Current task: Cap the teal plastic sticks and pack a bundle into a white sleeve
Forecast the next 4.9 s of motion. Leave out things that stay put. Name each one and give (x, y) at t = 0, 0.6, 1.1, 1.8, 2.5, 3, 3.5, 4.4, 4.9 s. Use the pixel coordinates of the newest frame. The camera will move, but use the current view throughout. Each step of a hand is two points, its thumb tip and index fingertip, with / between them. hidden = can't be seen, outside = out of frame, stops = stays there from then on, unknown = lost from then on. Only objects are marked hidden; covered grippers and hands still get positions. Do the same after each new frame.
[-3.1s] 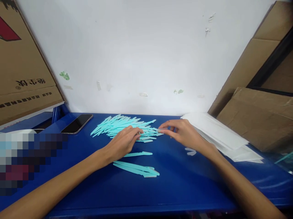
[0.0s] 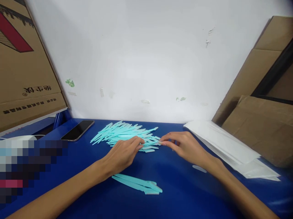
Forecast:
teal plastic stick: (144, 144) (144, 144) (143, 143) (144, 143) (142, 142) (140, 133) hidden hidden hidden
teal plastic stick: (136, 186) (136, 186) (136, 186) (136, 186) (136, 186) (136, 186) (137, 188) (142, 151) (143, 147)
teal plastic stick: (136, 179) (136, 179) (136, 179) (136, 179) (136, 179) (136, 179) (138, 181) (136, 158) (136, 157)
clear plastic cap: (159, 143) (157, 144) (157, 141) (156, 140) (153, 139) (154, 129) hidden hidden hidden
clear plastic cap: (199, 168) hidden hidden hidden hidden (199, 168) (186, 164) (158, 147) (157, 144)
left hand: (142, 145)/(143, 145) (142, 146)/(144, 145) (141, 145)/(143, 144) (141, 145)/(145, 144) (141, 144)/(144, 143) (133, 137)/(136, 134) (150, 193)/(144, 181) (144, 153)/(143, 155) (143, 147)/(143, 147)
right hand: (163, 142)/(160, 143) (161, 143)/(158, 144) (161, 141)/(158, 141) (163, 140)/(159, 141) (157, 146)/(154, 137) (199, 166)/(197, 164) (191, 160)/(183, 162) (160, 147)/(163, 148) (160, 147)/(163, 146)

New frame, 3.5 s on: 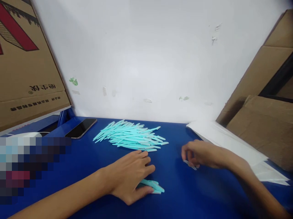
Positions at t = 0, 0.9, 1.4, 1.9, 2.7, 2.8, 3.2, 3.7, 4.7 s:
teal plastic stick: (140, 187) (145, 150) (146, 146) (146, 143) (133, 127) (132, 127) hidden hidden hidden
teal plastic stick: (141, 180) (139, 157) (138, 156) (138, 156) (138, 156) (138, 156) (138, 156) (144, 155) (145, 144)
clear plastic cap: (190, 164) (161, 147) (160, 144) (160, 142) (145, 126) (142, 125) hidden hidden hidden
clear plastic cap: hidden hidden hidden hidden (201, 153) (201, 153) (200, 151) (172, 141) (161, 143)
left hand: (152, 193)/(146, 180) (147, 152)/(145, 154) (146, 147)/(146, 146) (145, 144)/(144, 143) (132, 132)/(137, 127) (128, 131)/(136, 126) (140, 147)/(140, 148) (142, 153)/(141, 156) (141, 142)/(143, 143)
right hand: (194, 161)/(186, 162) (163, 147)/(166, 148) (163, 146)/(166, 146) (164, 144)/(166, 145) (178, 135)/(178, 135) (190, 143)/(189, 140) (207, 153)/(204, 154) (175, 142)/(173, 144) (165, 145)/(160, 146)

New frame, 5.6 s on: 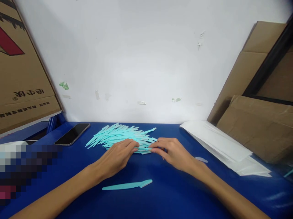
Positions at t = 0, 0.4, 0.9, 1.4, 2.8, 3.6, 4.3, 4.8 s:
teal plastic stick: (138, 149) (139, 139) hidden hidden hidden hidden hidden hidden
teal plastic stick: (127, 186) (127, 186) (127, 186) (130, 174) (138, 147) (137, 152) (139, 157) (137, 160)
clear plastic cap: (149, 149) (152, 138) hidden hidden hidden hidden hidden hidden
clear plastic cap: (201, 160) (201, 159) (200, 159) (176, 152) (153, 143) (148, 152) (152, 156) (151, 155)
left hand: (136, 149)/(138, 149) (132, 142)/(138, 139) (135, 154)/(135, 155) (138, 174)/(135, 174) (138, 149)/(141, 149) (137, 154)/(145, 152) (140, 156)/(146, 155) (132, 140)/(135, 139)
right hand: (152, 149)/(148, 151) (159, 145)/(156, 139) (203, 162)/(201, 158) (175, 150)/(176, 152) (156, 143)/(160, 143) (149, 155)/(156, 156) (160, 134)/(159, 136) (156, 142)/(156, 146)

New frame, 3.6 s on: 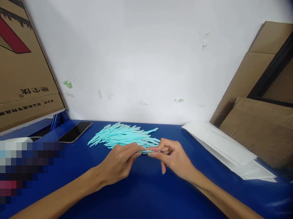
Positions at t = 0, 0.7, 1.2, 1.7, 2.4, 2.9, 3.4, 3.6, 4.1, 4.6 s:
teal plastic stick: (139, 152) (140, 157) (138, 160) (138, 160) (138, 160) (146, 161) (154, 154) (156, 154) (159, 153) hidden
pile of teal plastic sticks: (125, 136) (125, 136) (125, 136) (129, 138) (133, 140) (139, 146) (140, 149) (140, 150) (139, 151) (140, 153)
left hand: (139, 154)/(147, 152) (141, 156)/(147, 155) (134, 140)/(136, 139) (113, 125)/(110, 121) (123, 133)/(122, 127) unknown
right hand: (151, 155)/(158, 157) (162, 134)/(161, 137) (158, 143)/(158, 147) (163, 136)/(163, 141) (145, 166)/(144, 137) (156, 151)/(153, 133) (162, 142)/(158, 131) (163, 141)/(158, 132) (162, 139)/(158, 134) (149, 156)/(142, 143)

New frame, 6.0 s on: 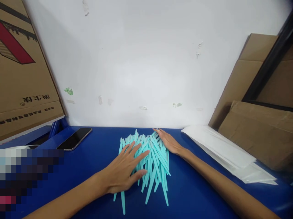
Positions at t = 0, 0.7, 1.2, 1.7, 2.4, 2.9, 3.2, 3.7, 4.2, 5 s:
left hand: (145, 173)/(149, 151) (138, 154)/(145, 146) (118, 132)/(119, 136) (117, 134)/(116, 131) stops
right hand: (158, 133)/(153, 130) (158, 135)/(151, 132) (166, 131)/(168, 136) (167, 132)/(171, 141) (167, 132)/(171, 141) (167, 132)/(171, 139) (167, 132)/(170, 137) stops

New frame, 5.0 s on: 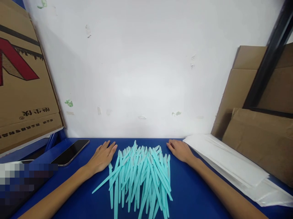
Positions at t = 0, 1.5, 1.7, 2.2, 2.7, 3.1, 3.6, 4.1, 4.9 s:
small bunch of teal plastic sticks: (110, 176) (110, 176) (110, 176) (110, 176) (110, 176) (111, 174) (109, 175) (106, 172) (104, 163)
left hand: (117, 147)/(115, 142) (116, 146)/(115, 143) (116, 147)/(115, 143) (116, 147)/(115, 143) (114, 147)/(106, 158) (125, 161)/(113, 169) (117, 166)/(114, 167) (116, 163)/(115, 160) (109, 153)/(109, 159)

